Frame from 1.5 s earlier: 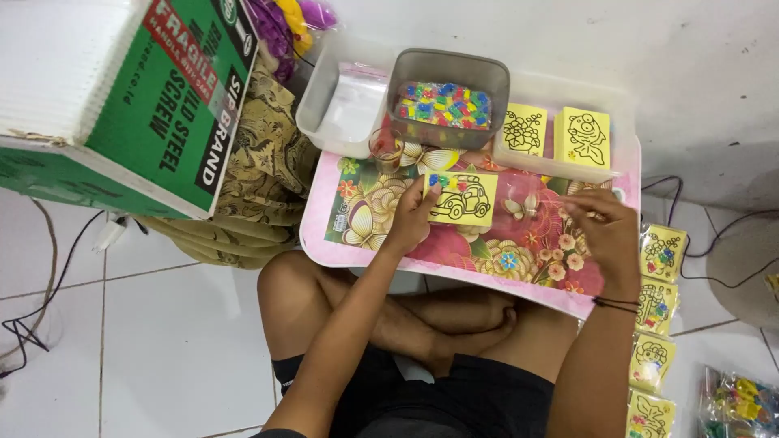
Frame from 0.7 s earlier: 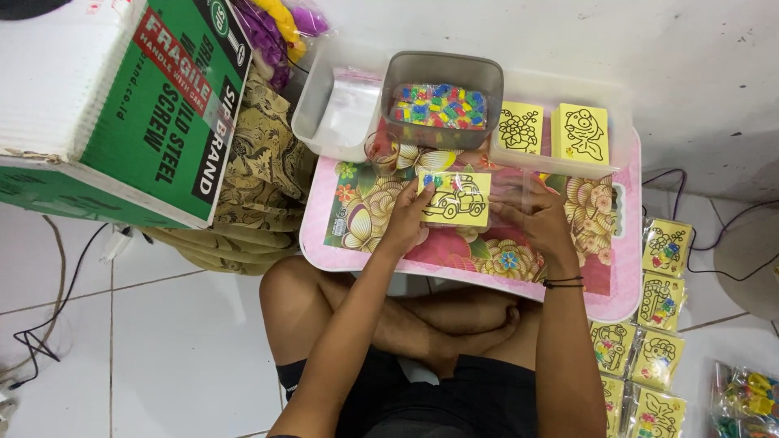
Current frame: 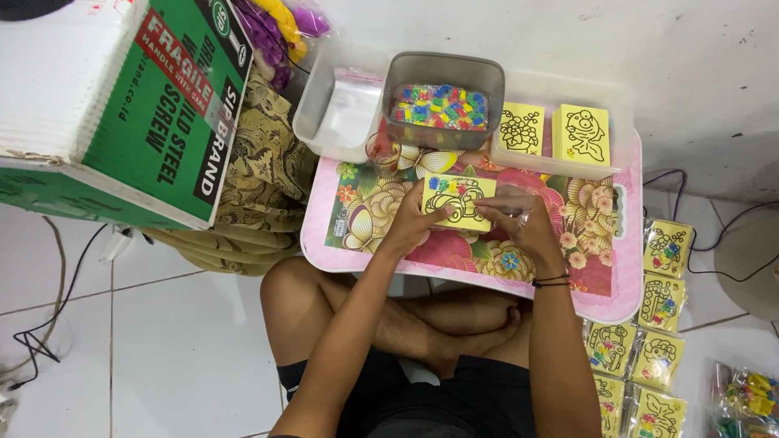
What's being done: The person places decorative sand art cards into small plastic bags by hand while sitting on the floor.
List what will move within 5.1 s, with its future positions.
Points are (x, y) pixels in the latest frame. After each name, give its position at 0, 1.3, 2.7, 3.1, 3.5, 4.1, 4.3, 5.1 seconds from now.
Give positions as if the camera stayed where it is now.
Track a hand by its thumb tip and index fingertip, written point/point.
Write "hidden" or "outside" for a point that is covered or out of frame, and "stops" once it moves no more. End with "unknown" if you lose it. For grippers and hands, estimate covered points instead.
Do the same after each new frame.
bagged yellow car card with sand packet: (459, 202) (452, 190) (472, 232) (472, 234) (474, 235) (472, 237) (472, 237) (468, 229)
left hand: (451, 207)/(445, 183) (447, 198)/(436, 177) (451, 203)/(451, 193) (454, 206)/(460, 182) (454, 209)/(460, 182) (457, 209)/(465, 191) (457, 210)/(467, 197) (447, 202)/(447, 182)
right hand: (477, 212)/(476, 202) (506, 206)/(523, 170) (498, 208)/(499, 192) (496, 211)/(501, 183) (498, 212)/(500, 185) (498, 213)/(503, 182) (498, 212)/(502, 181) (489, 212)/(495, 188)

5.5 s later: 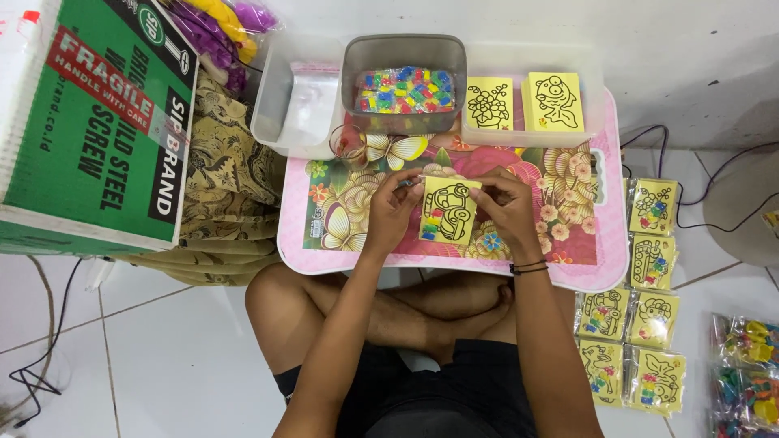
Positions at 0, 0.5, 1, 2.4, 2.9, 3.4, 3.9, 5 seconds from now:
bagged yellow car card with sand packet: (449, 211) (452, 210) (450, 211) (450, 200) (450, 200) (450, 199) (459, 191) (598, 249)
right hand: (467, 193)/(467, 183) (474, 187)/(474, 192) (472, 184)/(470, 190) (472, 184)/(474, 179) (473, 187)/(475, 178) (471, 189)/(474, 173) (479, 184)/(477, 170) (626, 248)/(629, 229)

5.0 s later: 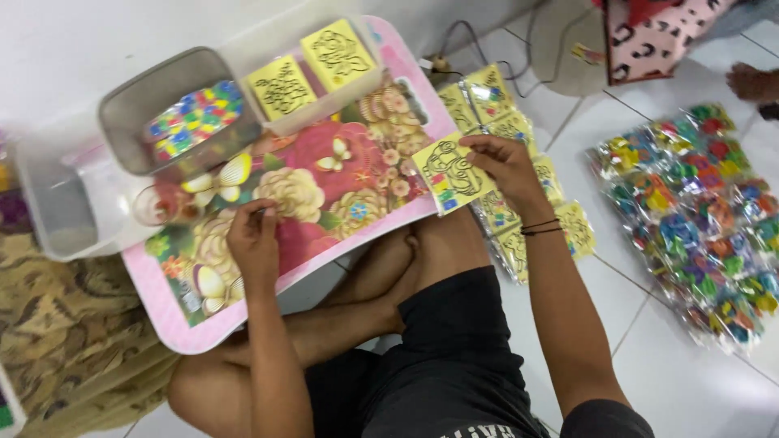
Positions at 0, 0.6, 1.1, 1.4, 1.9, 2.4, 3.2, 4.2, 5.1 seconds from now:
bagged yellow car card with sand packet: (450, 173) (552, 207) (522, 247) (521, 247) (525, 248) (525, 248) (525, 246) (466, 304) hidden
left hand: (273, 210)/(272, 204) (276, 215)/(275, 209) (277, 216)/(277, 211) (278, 215)/(279, 211) (278, 216)/(280, 212) (278, 216)/(280, 210) (279, 215)/(280, 211) (287, 213)/(290, 207) (289, 229)/(283, 220)
right hand: (469, 159)/(463, 142) (570, 198)/(567, 182) (546, 240)/(538, 234) (543, 241)/(537, 234) (502, 256)/(515, 234) (503, 253)/(516, 233) (500, 250)/(516, 230) (342, 76)/(322, 29) (136, 225)/(119, 211)

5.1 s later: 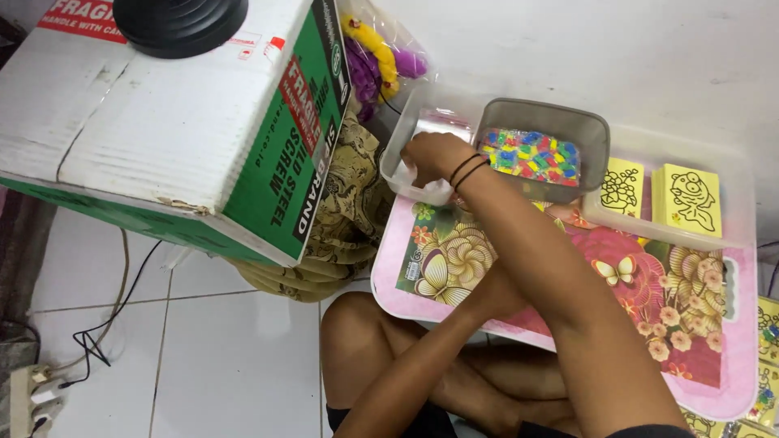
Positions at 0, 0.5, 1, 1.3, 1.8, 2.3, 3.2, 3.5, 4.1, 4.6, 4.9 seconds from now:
clear plastic bag: hidden hidden hidden hidden hidden (427, 154) (535, 156) (550, 256) (535, 294) (549, 288) (544, 290)
left hand: (534, 294)/(533, 282) (536, 297)/(538, 275) (540, 292)/(542, 287) (537, 291)/(534, 288) (541, 289)/(546, 278) (538, 287)/(541, 264) (521, 276)/(537, 270) (517, 261)/(531, 266) (528, 265)/(537, 259) (535, 283)/(535, 279) (539, 295)/(537, 278)
right hand: (416, 186)/(412, 168) (424, 169)/(422, 160) (411, 163)/(418, 156) (412, 159)/(417, 163) (421, 185)/(423, 175) (428, 172)/(427, 164) (568, 154)/(562, 155) (567, 295)/(571, 273) (540, 348)/(528, 331) (588, 277)/(563, 271) (579, 270)/(578, 274)

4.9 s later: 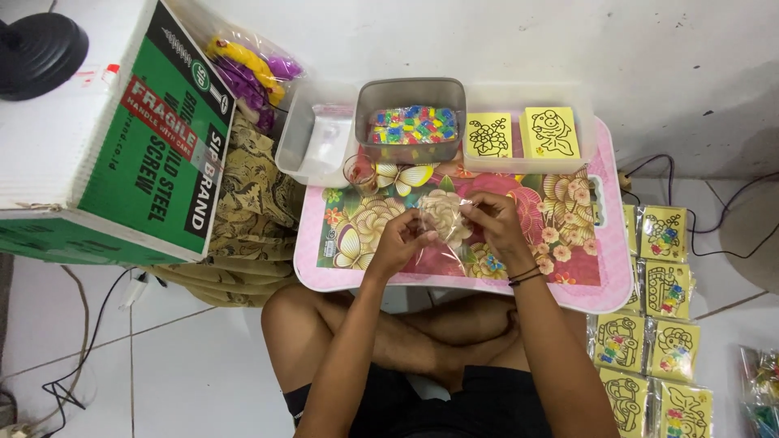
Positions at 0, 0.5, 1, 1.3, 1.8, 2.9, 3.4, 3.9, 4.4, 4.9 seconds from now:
yellow flower card: (489, 135) (489, 135) (489, 135) (489, 135) (489, 135) (488, 122) (507, 152) (499, 181) (499, 179) (487, 193)
left hand: (435, 236)/(433, 223) (430, 221)/(437, 218) (433, 224)/(433, 220) (433, 221)/(435, 222) (429, 220)/(432, 223) (430, 221)/(432, 225) stops
right hand: (463, 206)/(465, 210) (471, 192)/(471, 200) (470, 204)/(465, 195) (467, 200)/(463, 207) (502, 155)/(497, 160) (497, 123)/(506, 122) (514, 159)/(553, 124) (503, 183)/(538, 169) (503, 187)/(539, 172) (502, 195)/(528, 176)

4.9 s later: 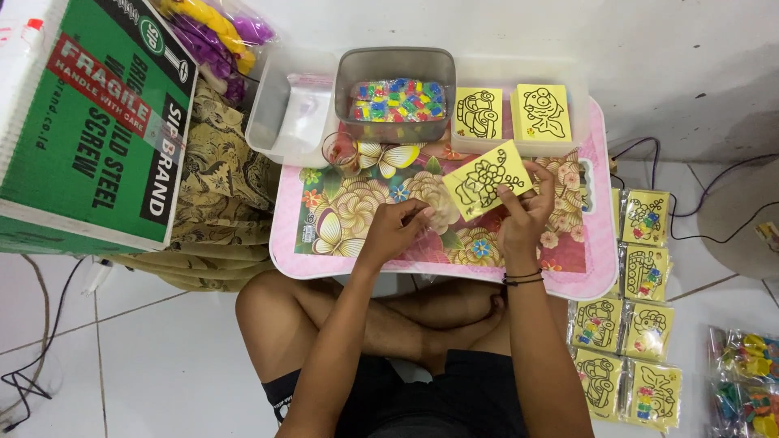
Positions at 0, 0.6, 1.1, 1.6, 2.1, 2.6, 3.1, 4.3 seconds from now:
clear plastic bag: (436, 219) (445, 219) (445, 224) (449, 216) (447, 221) (441, 233) (456, 201) (448, 198)
yellow flower card: (488, 180) (453, 211) (445, 225) (446, 222) (442, 227) (435, 242) (444, 205) (441, 199)
left hand: (428, 215)/(432, 216) (426, 214)/(429, 218) (430, 221)/(431, 225) (428, 217)/(431, 221) (429, 218)/(430, 223) (430, 217)/(432, 216) (401, 197)/(415, 208) (421, 209)/(414, 223)
right hand: (504, 183)/(532, 163) (468, 197)/(472, 182) (469, 204)/(468, 198) (474, 195)/(483, 179) (468, 204)/(479, 171) (462, 214)/(467, 176) (480, 191)/(511, 153) (427, 95)/(416, 97)

